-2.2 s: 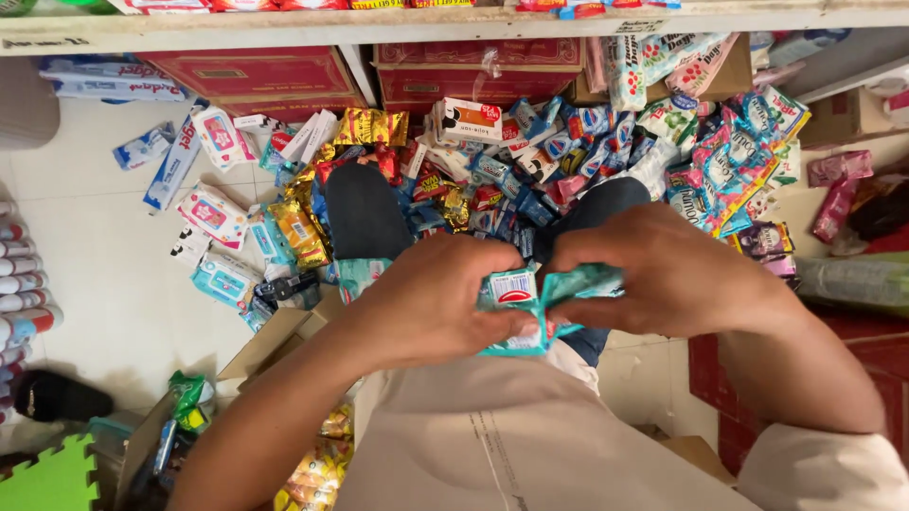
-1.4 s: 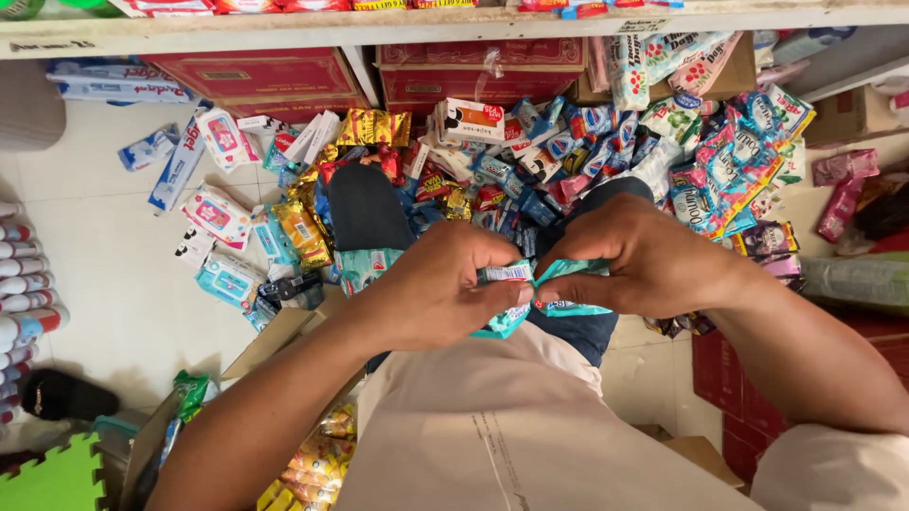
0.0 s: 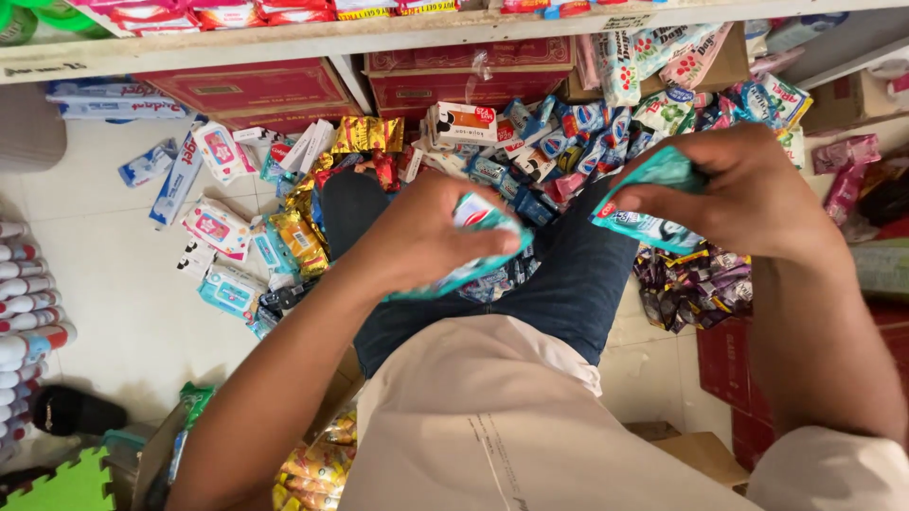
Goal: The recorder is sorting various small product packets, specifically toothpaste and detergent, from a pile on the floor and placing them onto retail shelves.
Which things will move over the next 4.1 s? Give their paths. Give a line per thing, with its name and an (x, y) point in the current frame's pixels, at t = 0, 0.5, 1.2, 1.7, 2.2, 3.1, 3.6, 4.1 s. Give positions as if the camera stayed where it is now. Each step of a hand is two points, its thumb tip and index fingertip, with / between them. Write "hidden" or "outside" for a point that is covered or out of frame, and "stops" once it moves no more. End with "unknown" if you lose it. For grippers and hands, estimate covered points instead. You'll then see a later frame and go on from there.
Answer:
strip of teal Colgate sachets: (476, 241) (368, 278) (368, 278) (368, 278) hidden hidden hidden hidden
teal and red Colgate sachet: (653, 202) (564, 223) (514, 207) (498, 221) (488, 208) outside hidden outside
left hand: (515, 248)/(505, 230) (478, 206)/(497, 183) (501, 210)/(499, 208) (471, 220)/(472, 202) (462, 223)/(462, 210) outside unknown
right hand: (630, 203)/(627, 188) (591, 189)/(594, 173) (550, 189)/(543, 179) (538, 203)/(527, 195) (522, 194)/(519, 186) outside outside outside

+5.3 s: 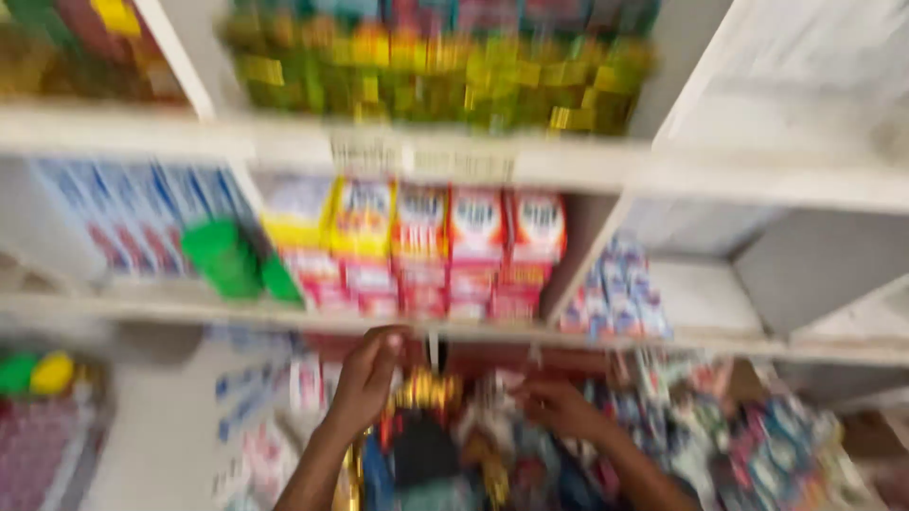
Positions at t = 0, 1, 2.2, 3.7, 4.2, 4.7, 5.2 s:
strip of teal Colgate sachets: hidden (491, 489) outside outside outside outside outside
left hand: (393, 342)/(405, 332) outside/(407, 470) outside outside outside outside outside
right hand: (529, 411)/(516, 399) (533, 491)/(527, 474) outside outside outside outside outside

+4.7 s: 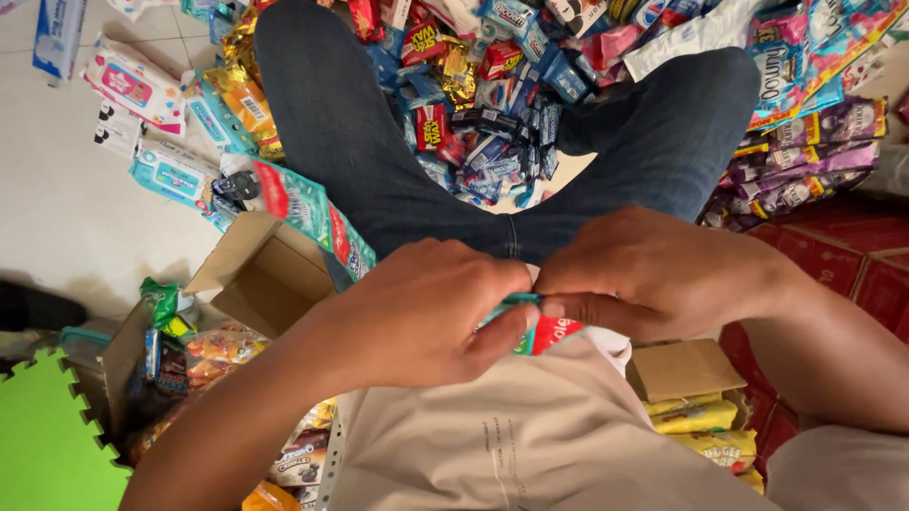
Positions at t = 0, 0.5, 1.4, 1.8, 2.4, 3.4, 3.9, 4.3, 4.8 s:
strip of teal Colgate sachets: (338, 234) (356, 248) (343, 247) (336, 242) (336, 242) (328, 242) (457, 243) (394, 208) (329, 244)
teal and red Colgate sachet: (557, 326) (564, 353) (571, 300) (578, 282) (573, 284) (585, 277) (664, 245) (578, 229) (550, 195)
left hand: (521, 318)/(513, 308) (530, 331)/(520, 333) (515, 310)/(492, 313) (534, 320)/(517, 299) (521, 315)/(499, 311) (528, 311)/(476, 293) (516, 250)/(466, 255) (449, 137)/(414, 90) (529, 201)/(502, 181)
right hand: (556, 319)/(561, 308) (562, 327)/(564, 329) (548, 313)/(558, 302) (559, 309)/(561, 290) (547, 313)/(547, 305) (565, 306)/(549, 295) (603, 250)/(586, 236) (593, 202)/(591, 197) (603, 146)/(586, 170)

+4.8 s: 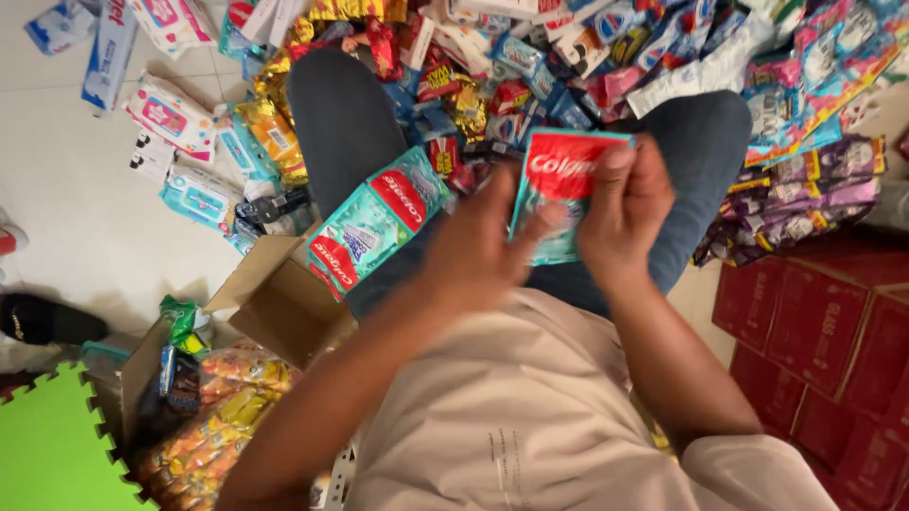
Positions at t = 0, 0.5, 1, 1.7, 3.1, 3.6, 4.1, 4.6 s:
teal and red Colgate sachet: (565, 196) (531, 203) (500, 203) (469, 172) hidden hidden hidden hidden
left hand: (545, 201)/(518, 181) (505, 200)/(504, 202) (472, 209)/(478, 203) (444, 211)/(431, 195) unknown
right hand: (618, 151)/(600, 173) (584, 161)/(569, 187) (551, 174)/(544, 184) (523, 188)/(534, 173) unknown

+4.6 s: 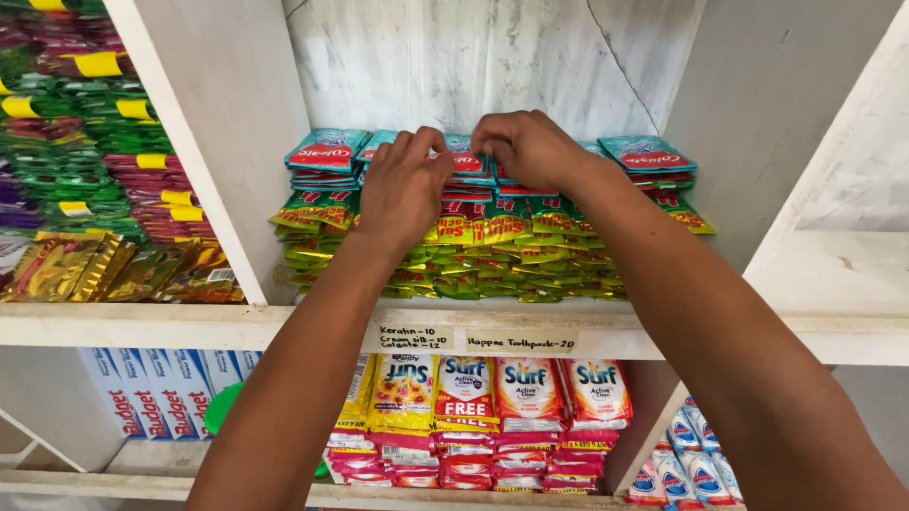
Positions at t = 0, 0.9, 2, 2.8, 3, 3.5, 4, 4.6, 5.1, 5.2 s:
left hand: (438, 176)/(444, 175) (448, 175)/(445, 174) (379, 405)/(352, 368) outside outside outside outside outside outside outside
right hand: (486, 149)/(472, 142) (491, 165)/(472, 159) (594, 395)/(579, 370) outside outside outside outside outside outside outside

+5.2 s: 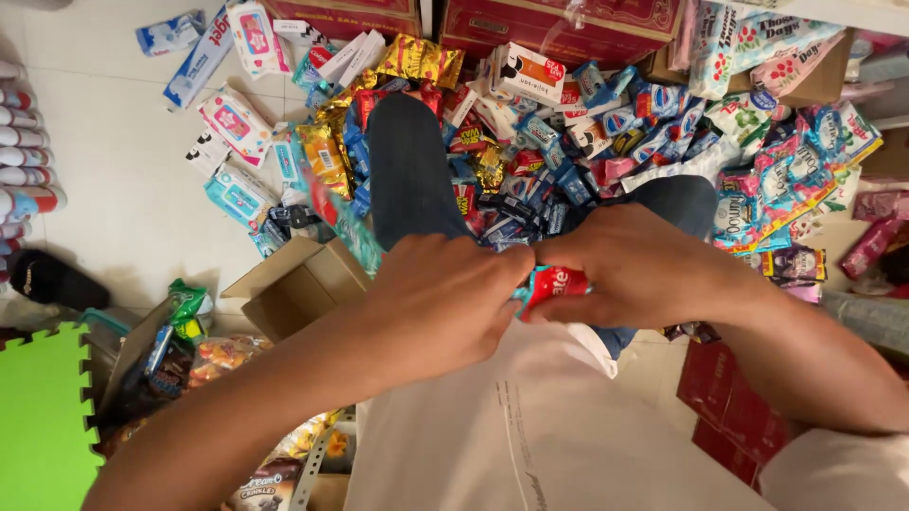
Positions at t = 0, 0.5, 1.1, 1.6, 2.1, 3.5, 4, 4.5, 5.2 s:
strip of teal Colgate sachets: (352, 238) (504, 305) (493, 287) (501, 275) (410, 219) (420, 169) (420, 169) hidden hidden
teal and red Colgate sachet: (557, 285) (567, 288) (577, 271) (578, 277) (608, 228) hidden hidden (486, 83) hidden
left hand: (506, 311)/(508, 280) (515, 306)/(504, 305) (525, 283)/(504, 283) (516, 307)/(482, 279) (427, 139)/(425, 141) unknown
right hand: (540, 320)/(526, 278) (548, 309)/(557, 301) (552, 285)/(548, 276) (557, 308)/(575, 285) (608, 235)/(597, 226) unknown

